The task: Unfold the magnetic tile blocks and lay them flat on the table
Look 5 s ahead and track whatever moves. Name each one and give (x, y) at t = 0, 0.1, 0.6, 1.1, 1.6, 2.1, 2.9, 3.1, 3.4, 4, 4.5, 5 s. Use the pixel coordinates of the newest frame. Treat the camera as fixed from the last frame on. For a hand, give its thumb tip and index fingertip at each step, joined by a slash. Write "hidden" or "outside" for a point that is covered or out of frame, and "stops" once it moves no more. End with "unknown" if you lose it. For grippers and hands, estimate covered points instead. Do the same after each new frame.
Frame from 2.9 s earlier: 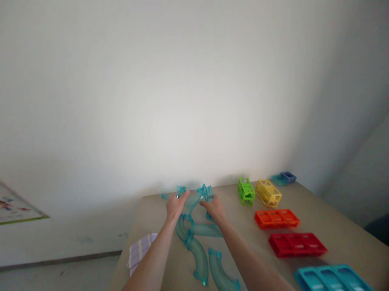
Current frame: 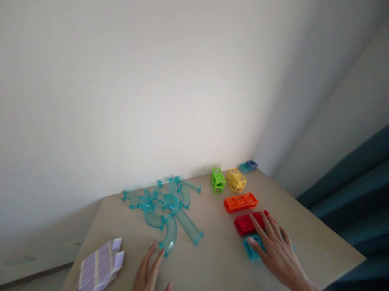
purple and white snake puzzle: (100, 265) (100, 265) (100, 265) (100, 265) (100, 265) (100, 265) (105, 265) (110, 261) (126, 263) (160, 279) (166, 283) (180, 273)
light blue magnetic tile strip: (257, 247) (253, 247) (253, 246) (244, 260) (248, 256) (246, 270) (237, 265) (254, 259) stops
red magnetic tile strip: (252, 223) (250, 223) (246, 226) (235, 238) (239, 236) (236, 247) (233, 244) (249, 238) stops
orange magnetic tile strip: (241, 203) (241, 203) (241, 203) (241, 203) (234, 214) (230, 228) (241, 225) (247, 220) stops
right hand: (250, 239)/(252, 217) (247, 244)/(248, 218) (256, 255)/(244, 220) (247, 270)/(234, 227) (240, 215)/(237, 205) (240, 231)/(234, 220) (230, 270)/(223, 233) (221, 256)/(217, 233) outside/(172, 263) (175, 276)/outside outside (180, 289)/outside

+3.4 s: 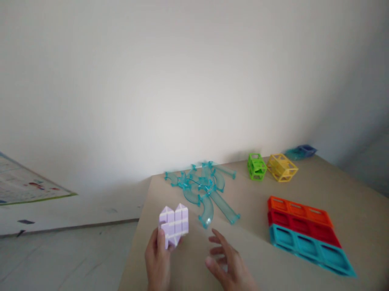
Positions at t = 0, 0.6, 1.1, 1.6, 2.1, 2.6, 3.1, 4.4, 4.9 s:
purple and white snake puzzle: (174, 224) (202, 241) (207, 246) (219, 242) (221, 239) (225, 242) (224, 241) (224, 246) (218, 265)
left hand: (167, 230)/(170, 227) (197, 249)/(203, 247) (196, 247)/(195, 242) (191, 242)/(195, 234) (199, 259)/(199, 246) (210, 265)/(210, 259) (196, 261)/(197, 270) (191, 257)/(189, 247) (198, 259)/(198, 240)
right hand: (209, 258)/(210, 233) (215, 243)/(214, 259) (207, 259)/(207, 269) (220, 254)/(213, 262) (225, 248)/(215, 256) (228, 248)/(220, 258) (227, 248)/(220, 253) (228, 256)/(217, 253) unknown

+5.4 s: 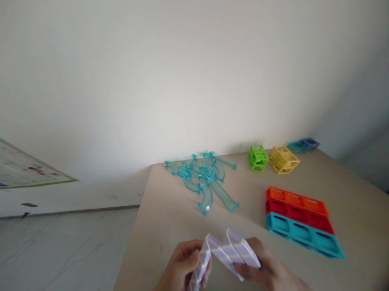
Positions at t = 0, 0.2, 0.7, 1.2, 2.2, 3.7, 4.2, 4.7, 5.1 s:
purple and white snake puzzle: (224, 253) (225, 253) (218, 247) (213, 254) (219, 262) (219, 242) (215, 232) (221, 240) (224, 247)
left hand: (199, 252)/(211, 261) (203, 255)/(212, 263) (196, 240)/(201, 227) (194, 246)/(201, 235) (209, 275)/(210, 266) (225, 266)/outside (225, 259)/(218, 264) (221, 253)/(217, 251) (214, 259)/(222, 280)

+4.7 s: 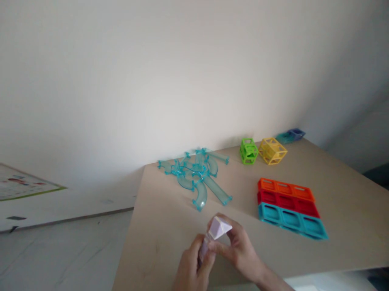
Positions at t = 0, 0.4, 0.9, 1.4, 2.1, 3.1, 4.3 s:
purple and white snake puzzle: (214, 234) (216, 241) (209, 227) (216, 227) (210, 233) (222, 234) (232, 214)
left hand: (214, 248)/(212, 245) (207, 254)/(216, 273) (203, 244)/(209, 260) unknown
right hand: (210, 243)/(211, 236) (226, 236)/(215, 238) (217, 220)/(212, 218) (233, 229)/(221, 221) (228, 230)/(219, 225) (228, 231)/(216, 237) (254, 183)/(249, 185)

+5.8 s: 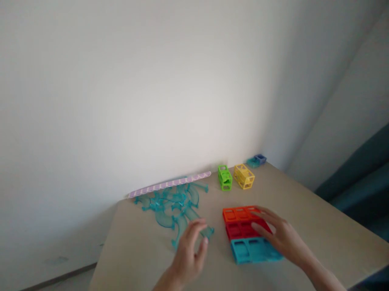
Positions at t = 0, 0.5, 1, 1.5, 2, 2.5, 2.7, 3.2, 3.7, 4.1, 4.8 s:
light blue magnetic tile strip: (257, 251) (265, 261) outside stops
red magnetic tile strip: (246, 230) (256, 237) (250, 263) stops
orange magnetic tile strip: (242, 214) (247, 220) (242, 241) stops
green magnetic tile block: (225, 178) (224, 177) (236, 210) (235, 209) (216, 227) outside outside outside outside outside outside
yellow magnetic tile block: (244, 176) (239, 171) (242, 194) (243, 193) (231, 203) (193, 255) (188, 266) outside (176, 266) outside (145, 270)
left hand: (202, 235)/(204, 221) (258, 259)/(246, 224) (228, 249)/(225, 229) (234, 213)/(225, 193) (198, 225)/(195, 203) (162, 279)/(165, 250) outside/(169, 256) outside/(167, 265) outside/(167, 261) outside/(161, 268) outside
right hand: (253, 222)/(248, 209) (224, 183)/(229, 174) (245, 206)/(243, 189) (243, 201)/(246, 191) (230, 216)/(237, 199) (205, 254)/(197, 251) (202, 268)/(194, 253) (202, 287)/(195, 246) outside/(191, 250) (206, 276)/(187, 270) outside/(198, 254)

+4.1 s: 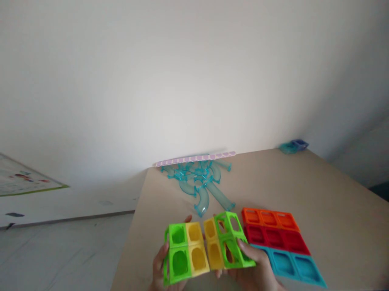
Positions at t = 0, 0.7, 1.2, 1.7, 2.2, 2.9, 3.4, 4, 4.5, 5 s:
light blue magnetic tile strip: (288, 265) (288, 265) (288, 265) (288, 265) (288, 265) (265, 260) (222, 287) (211, 279) (194, 260) (191, 260)
red magnetic tile strip: (277, 239) (277, 239) (277, 239) (277, 239) (277, 239) (265, 235) (226, 260) (223, 258) (211, 258) (208, 255)
orange magnetic tile strip: (270, 219) (270, 219) (270, 219) (270, 219) (270, 219) (265, 218) (226, 237) (230, 239) (228, 265) (224, 251)
green magnetic tile block: (178, 252) (167, 242) (170, 258) (203, 263) (205, 260) (197, 249) (188, 239) (179, 234) (177, 224) (175, 224)
yellow magnetic tile block: (204, 247) (174, 223) (177, 237) (186, 244) (194, 239) (190, 229) (180, 223) (169, 221) (168, 213) (169, 212)
left hand: (169, 241)/(189, 224) (162, 236)/(161, 234) (169, 253)/(157, 248) (171, 239)/(175, 225) (200, 275)/(193, 227) (186, 257)/(188, 229) (173, 247)/(179, 223) (165, 247)/(167, 227) (166, 238)/(168, 218) (186, 243)/(168, 217)
right hand: (234, 239)/(213, 231) (217, 255)/(222, 221) (205, 256)/(213, 225) (222, 279)/(195, 234) (212, 269)/(203, 229) (254, 230)/(266, 211) (220, 261)/(223, 228) (234, 282)/(232, 242) (214, 255)/(205, 236) unknown

